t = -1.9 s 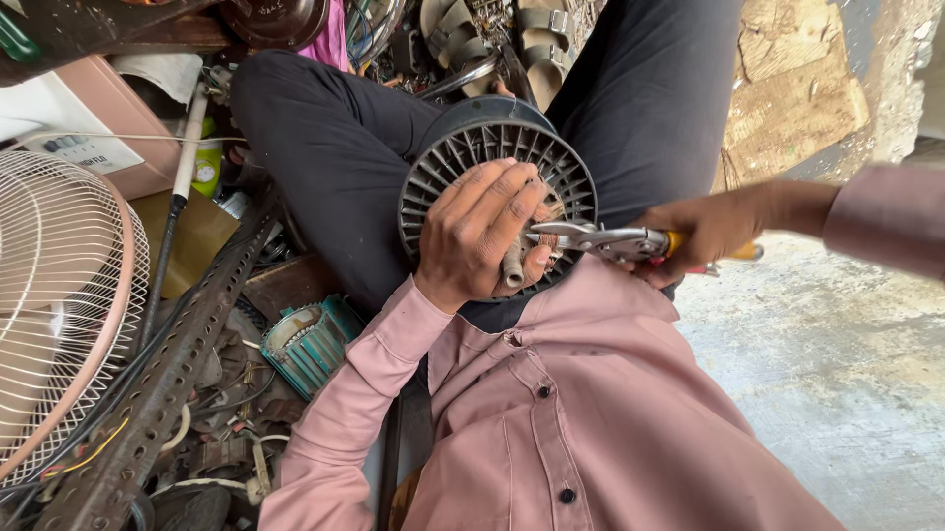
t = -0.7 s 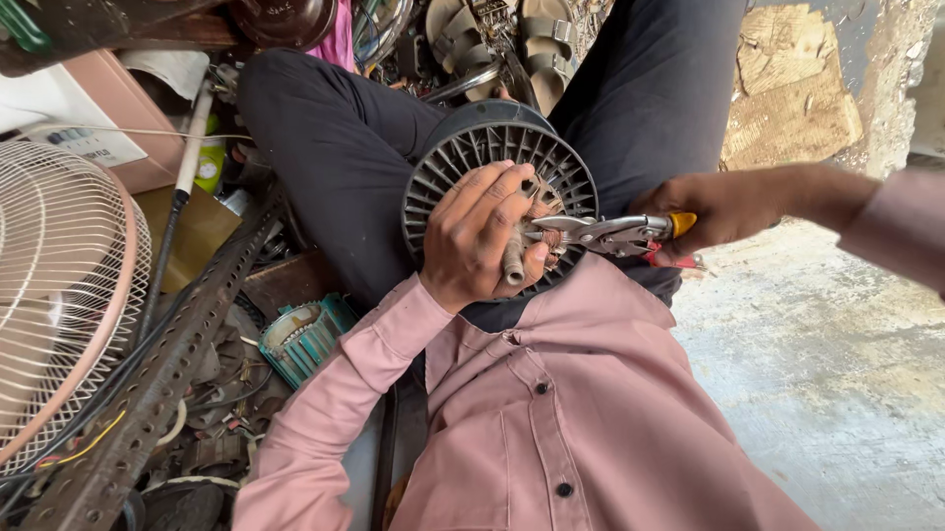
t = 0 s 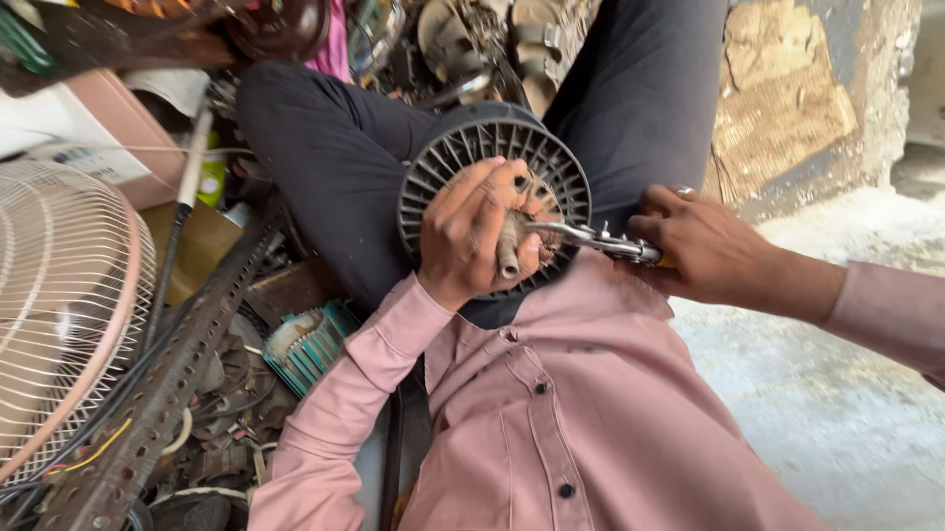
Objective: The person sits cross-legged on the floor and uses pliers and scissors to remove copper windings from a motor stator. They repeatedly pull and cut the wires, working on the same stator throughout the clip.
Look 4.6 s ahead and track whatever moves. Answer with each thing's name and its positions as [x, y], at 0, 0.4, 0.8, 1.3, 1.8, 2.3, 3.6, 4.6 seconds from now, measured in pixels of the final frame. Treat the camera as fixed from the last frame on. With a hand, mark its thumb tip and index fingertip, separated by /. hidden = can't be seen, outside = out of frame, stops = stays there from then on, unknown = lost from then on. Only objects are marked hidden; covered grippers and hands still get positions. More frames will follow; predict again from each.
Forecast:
metal snips with red and yellow handles: [623, 248] [637, 234] [629, 237] [625, 244] [629, 240] [632, 240] [632, 244] [713, 158]
right hand: [629, 274]/[643, 247] [635, 271]/[630, 257] [625, 278]/[641, 273] [630, 269]/[644, 259] [617, 280]/[623, 267] [624, 268]/[612, 249] [622, 267]/[627, 272] [716, 197]/[697, 162]

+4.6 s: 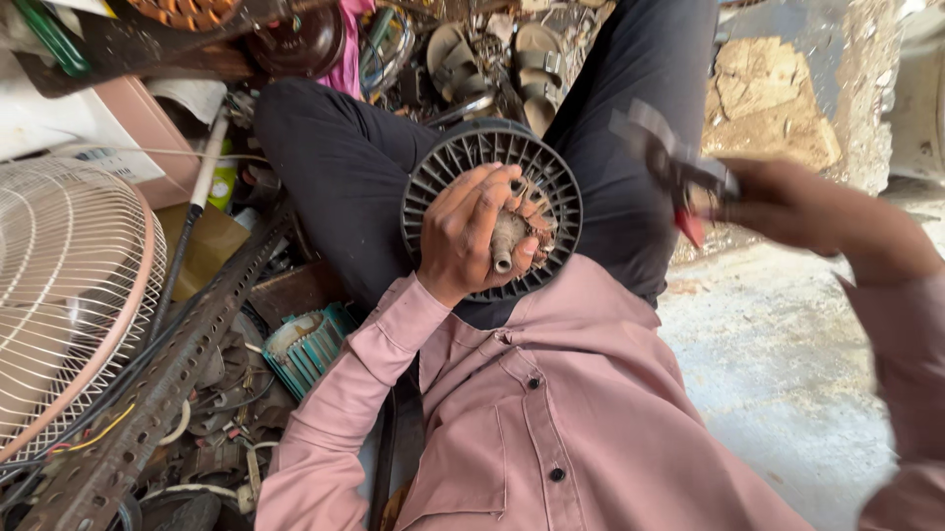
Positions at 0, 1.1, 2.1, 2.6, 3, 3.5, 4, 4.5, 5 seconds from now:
metal snips with red and yellow handles: [694, 174] outside [666, 2] [666, 24] stops
orange-handled scissors: hidden outside outside [614, 265] [596, 261] [589, 248] [585, 252] [584, 237] [588, 230]
right hand: [701, 214]/[684, 182] outside [589, 34]/[595, 18] [665, 268]/[607, 282] [645, 259]/[588, 272] [634, 239]/[592, 280] [630, 252]/[588, 272] [631, 250]/[590, 267] [638, 239]/[588, 262]

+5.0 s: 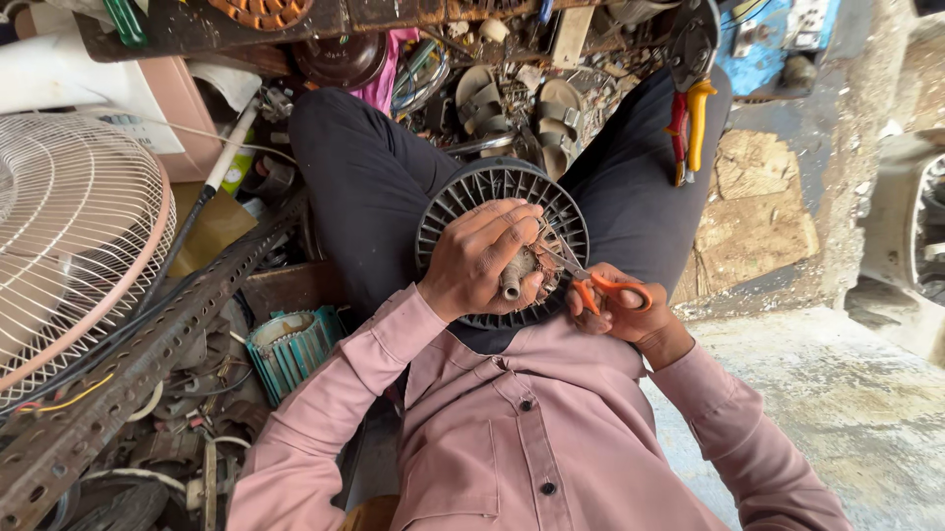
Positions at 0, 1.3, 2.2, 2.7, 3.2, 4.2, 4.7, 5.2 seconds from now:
copper-wound motor stator on black ribbed housing: [509, 251] [509, 251] [520, 300] [520, 300] [516, 262] [498, 264] stops
metal snips with red and yellow handles: [691, 91] [691, 91] [691, 91] [717, 68] [729, 126] [701, 264] [663, 300] [668, 305]
orange-handled scissors: [588, 280] hidden outside stops
left hand: [543, 270]/[534, 222] [540, 247]/[549, 199] outside unknown
right hand: [633, 297]/[581, 310] outside [703, 143]/[730, 113] [649, 91]/[725, 48] [694, 132]/[690, 127] [731, 294]/[714, 263] [716, 330]/[696, 300] [722, 328]/[705, 293]

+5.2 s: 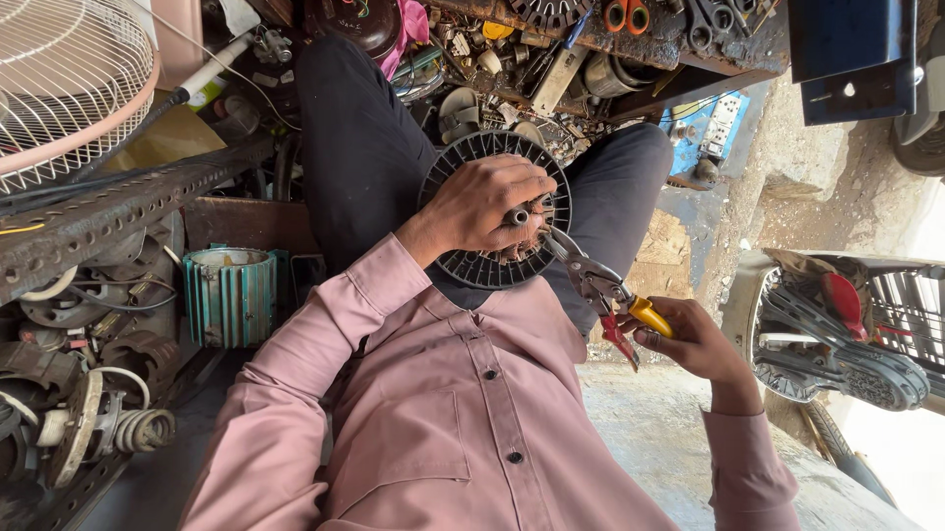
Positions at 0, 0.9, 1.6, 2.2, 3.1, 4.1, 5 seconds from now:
copper-wound motor stator on black ribbed housing: [502, 211] [501, 210] [505, 212] [507, 214] [518, 217] [525, 217] [528, 217]
metal snips with red and yellow handles: [613, 298] [618, 271] [603, 277] [587, 286] [564, 301] [556, 307] [558, 288]
left hand: [540, 227]/[548, 187] [544, 225]/[561, 182] [547, 234]/[561, 184] [537, 239]/[554, 197] [531, 243]/[543, 207] [529, 242]/[538, 207] [528, 234]/[534, 203]
right hand: [639, 339]/[628, 310] [646, 293]/[643, 272] [618, 307]/[606, 268] [596, 324]/[568, 308] [563, 323]/[570, 303] [550, 344]/[542, 322] [557, 314]/[561, 307]

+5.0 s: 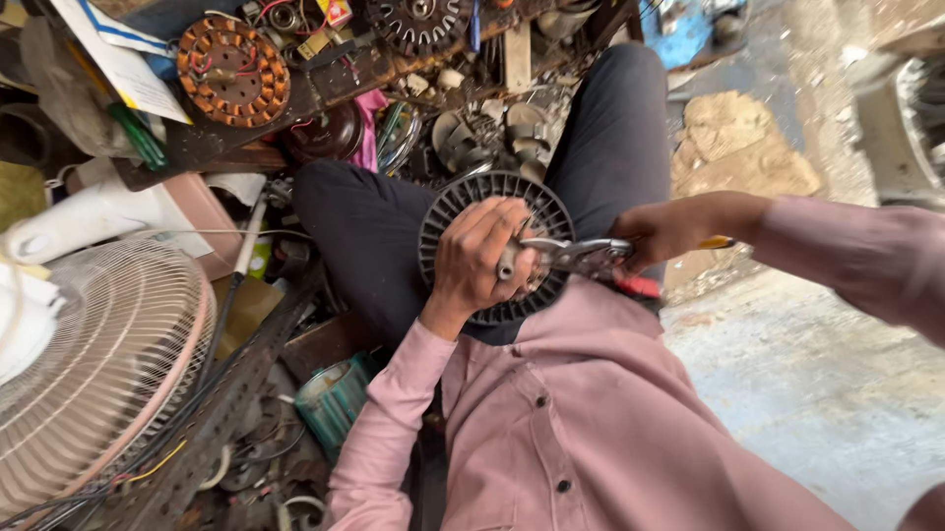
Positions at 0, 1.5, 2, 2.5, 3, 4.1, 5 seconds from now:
left hand: [531, 246]/[523, 211] [529, 246]/[520, 209] [528, 244]/[517, 205] [528, 243]/[517, 205] [525, 239]/[516, 203] [521, 235]/[508, 203] [559, 272]/[516, 206]
right hand: [625, 283]/[628, 272] [619, 279]/[625, 260] [629, 284]/[618, 278] [608, 290]/[624, 272] [611, 287]/[640, 274] [628, 269]/[633, 253] [618, 296]/[625, 287]

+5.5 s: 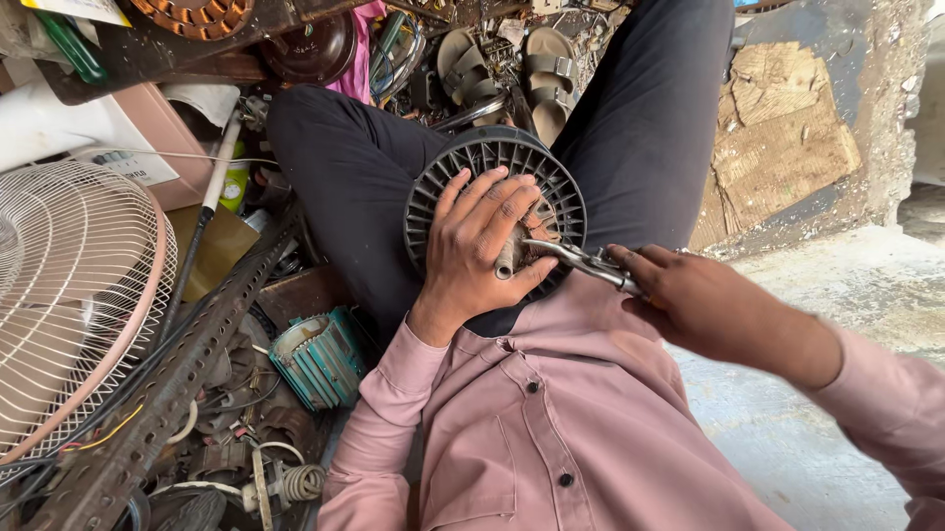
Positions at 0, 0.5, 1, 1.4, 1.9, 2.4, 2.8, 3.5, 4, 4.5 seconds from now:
metal snips with red and yellow handles: [617, 276] [630, 270] [635, 263] [636, 262] [643, 258] [637, 258] [633, 254] [650, 248] [639, 245] [637, 241]
left hand: [553, 259]/[535, 190] [552, 257]/[536, 193] [551, 252]/[538, 192] [549, 248]/[541, 200] [552, 245]/[543, 200] [552, 243]/[544, 198] [548, 241]/[519, 173] [532, 237]/[523, 187] [537, 247]/[529, 193] [528, 234]/[526, 186]
right hand: [625, 308]/[607, 243] [643, 294]/[616, 261] [659, 301]/[641, 289] [657, 304]/[653, 291] [656, 298]/[615, 287] [629, 290]/[606, 268] [654, 257]/[670, 260] [671, 277]/[677, 249] [654, 281]/[632, 257] [651, 279]/[635, 269]

